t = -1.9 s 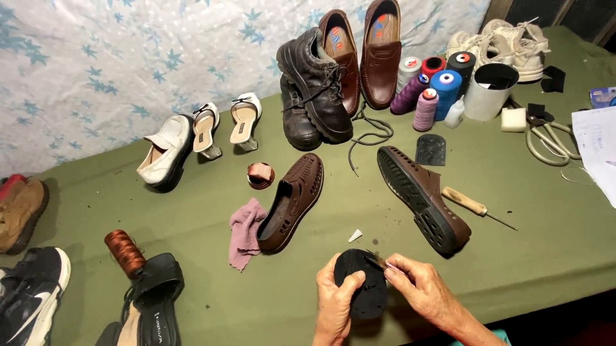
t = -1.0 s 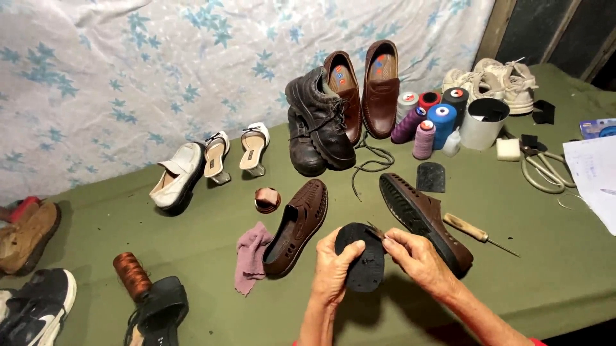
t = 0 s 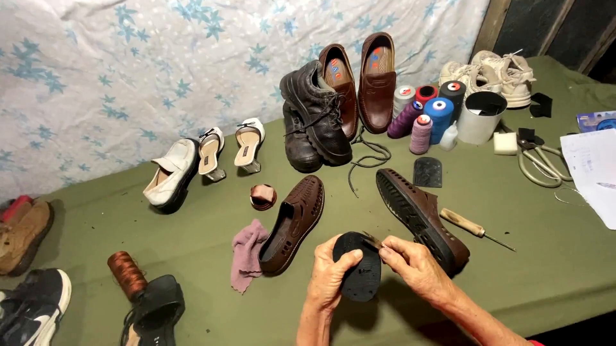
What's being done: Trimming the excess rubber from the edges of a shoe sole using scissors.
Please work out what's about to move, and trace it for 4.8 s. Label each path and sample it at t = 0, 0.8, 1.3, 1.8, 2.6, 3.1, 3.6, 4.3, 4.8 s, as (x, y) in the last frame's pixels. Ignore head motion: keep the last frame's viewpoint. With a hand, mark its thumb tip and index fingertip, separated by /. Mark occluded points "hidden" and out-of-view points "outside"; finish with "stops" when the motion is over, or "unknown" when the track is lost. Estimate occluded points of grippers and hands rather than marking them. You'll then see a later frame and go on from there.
black rubber sole piece: (359, 267) (361, 275) (348, 280) (344, 289) (346, 301) (345, 306) (328, 307) (327, 297) (339, 301)
pink thread snips: (375, 243) (380, 252) (412, 268) (415, 281) (402, 281) (378, 264) (338, 254) (349, 276) (355, 277)
left hand: (362, 252)/(364, 244) (362, 259)/(363, 253) (349, 265)/(350, 254) (344, 275)/(343, 268) (345, 285)/(346, 279) (343, 290)/(344, 282) (324, 293)/(325, 287) (322, 282)/(318, 271) (337, 284)/(336, 277)
right hand: (381, 249)/(392, 266) (386, 260)/(389, 274) (413, 258)/(396, 287) (416, 269)/(417, 305) (406, 272)/(411, 304) (392, 255)/(391, 277) (357, 243)/(362, 263) (358, 276)/(374, 291) (361, 280)/(376, 295)

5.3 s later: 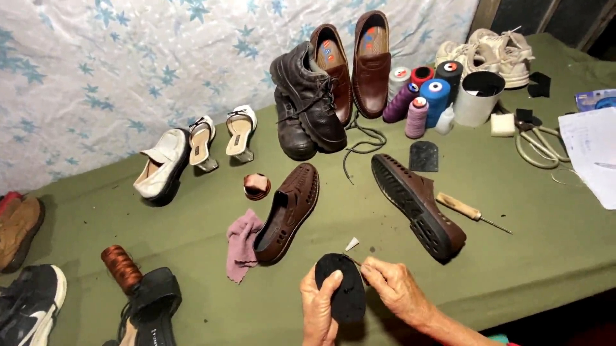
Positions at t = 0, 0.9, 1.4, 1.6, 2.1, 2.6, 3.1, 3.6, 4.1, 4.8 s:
black rubber sole piece: (344, 287) outside outside outside outside (311, 295) (348, 280) (353, 278) (356, 267) (360, 263)
pink thread snips: (360, 266) (277, 285) (187, 336) (187, 336) (187, 336) hidden hidden hidden hidden hidden
red thread snips: hidden (203, 270) (203, 270) (199, 265) (186, 251) (344, 258) (391, 265) (375, 256) (375, 249) (377, 241)
left hand: (341, 272)/(340, 267) (310, 335)/(306, 328) outside outside (217, 341)/(222, 334) (315, 282)/(301, 256) (347, 263)/(347, 260) (352, 264)/(353, 264) (356, 254)/(358, 246) (360, 249)/(361, 244)
right hand: (364, 269)/(376, 285) (296, 282)/(293, 282) (207, 280)/(200, 279) (206, 279)/(197, 279) (202, 251)/(197, 245) (357, 262)/(336, 266) (394, 260)/(370, 265) (382, 260)/(376, 269) (377, 255)/(375, 263) (380, 246)/(382, 258)

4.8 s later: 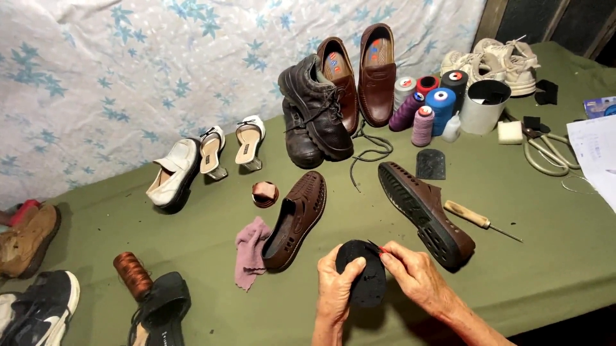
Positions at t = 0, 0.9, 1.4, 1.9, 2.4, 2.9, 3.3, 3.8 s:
black rubber sole piece: (364, 273) (364, 279) (367, 282) (357, 281) (361, 282) (363, 284) (362, 281) (373, 286)
red thread snips: (381, 251) (384, 256) (385, 258) (384, 258) (383, 259) (384, 258) (385, 265) (387, 264)
left hand: (364, 259)/(365, 254) (365, 263)/(367, 257) (368, 266)/(370, 259) (360, 266)/(362, 257) (364, 270)/(366, 265) (367, 272)/(369, 267) (365, 266)/(367, 257) (372, 268)/(371, 267)
right hand: (385, 256)/(386, 267) (387, 263)/(387, 270) (388, 265)/(398, 277) (390, 261)/(386, 274) (386, 264)/(390, 278) (389, 264)/(391, 276) (390, 268)/(387, 279) (392, 266)/(397, 281)

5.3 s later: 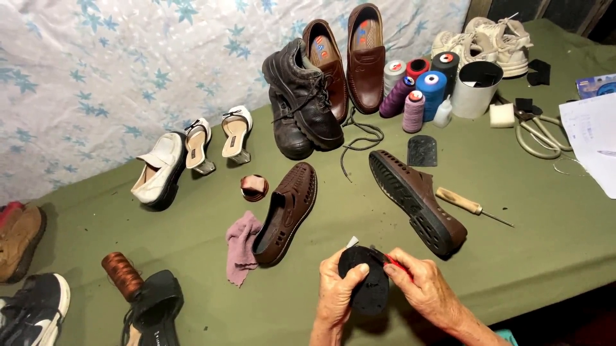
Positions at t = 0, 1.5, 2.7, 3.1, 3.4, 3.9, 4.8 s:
black rubber sole piece: (367, 280) (362, 281) (344, 293) (344, 292) (345, 295) (345, 294) outside
red thread snips: (394, 262) (394, 263) (360, 277) (360, 275) (358, 277) (365, 263) (287, 272)
left hand: (367, 264)/(367, 263) (366, 268)/(369, 264) (344, 280)/(343, 276) (344, 278)/(344, 272) (343, 280)/(345, 273) (342, 280)/(341, 272) outside/(341, 337)
right hand: (388, 267)/(395, 277) (388, 268)/(400, 279) (370, 275)/(377, 286) (371, 273)/(375, 281) (371, 272)/(376, 283) (378, 247)/(374, 267) (306, 265)/(305, 252)

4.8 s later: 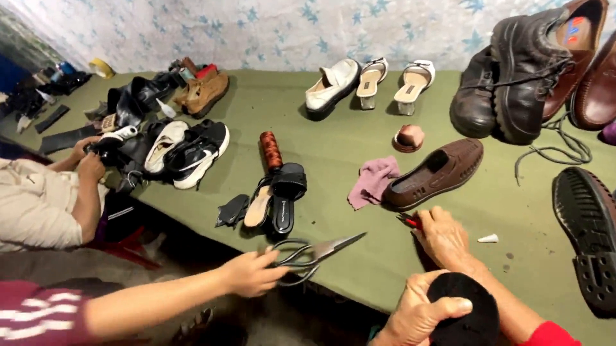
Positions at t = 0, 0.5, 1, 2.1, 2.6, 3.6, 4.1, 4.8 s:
black rubber sole piece: (465, 312) (298, 311) (259, 318) (271, 306) (458, 261) (502, 226) (474, 227) (470, 238)
red thread snips: (413, 222) (425, 226) stops
large black-handled scissors: (313, 255) (313, 255) (324, 247) (342, 196) (515, 235) outside (610, 251) (554, 262)
left hand: (467, 303)/(464, 294) (282, 292)/(272, 277) (256, 310)/(257, 320) (268, 304)/(266, 308) (456, 247)/(459, 239) (511, 214)/(507, 207) (484, 215)/(481, 209) (477, 226)/(473, 224)
right hand: (417, 231)/(422, 220) (342, 278)/(344, 274) (300, 263)/(300, 255) (345, 210)/(343, 200) (534, 254)/(527, 237) (567, 271)/(561, 249) (553, 281)/(548, 257) (514, 300)/(521, 267)

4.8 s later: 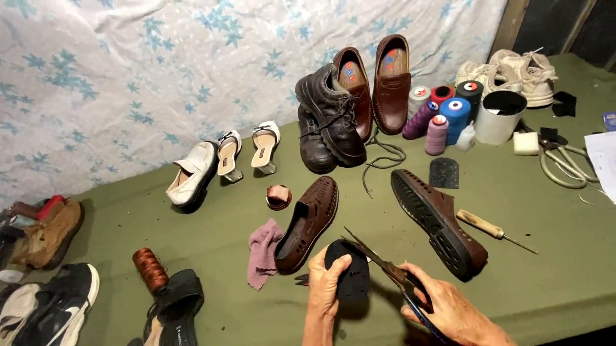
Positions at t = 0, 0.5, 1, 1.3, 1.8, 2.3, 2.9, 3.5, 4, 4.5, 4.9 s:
black rubber sole piece: (349, 270) (357, 276) (359, 275) (364, 273) (366, 273) (372, 272) (369, 273) (370, 276) (370, 275) (367, 281) (368, 284)
large black-handled scissors: (395, 275) (396, 277) (401, 278) (404, 276) (409, 278) (415, 280) (415, 278) (419, 282) stops
left hand: (350, 256)/(346, 256) (358, 261)/(355, 258) (362, 262)/(360, 259) (366, 258)/(363, 255) (367, 259)/(365, 257) (372, 258)/(372, 253) (370, 258)/(369, 257) (373, 264)/(374, 263) (373, 263)/(369, 264) (372, 272)/(371, 272) (372, 277)/(380, 271)
right hand: (402, 307)/(397, 271) (402, 312)/(402, 272) (405, 312)/(408, 274) (406, 309)/(414, 270) (416, 310)/(410, 277) (419, 308)/(410, 280) (414, 306)/(413, 280) (429, 313)/(418, 279) (419, 312)/(416, 287) (434, 313)/(419, 282) (428, 317)/(420, 282)

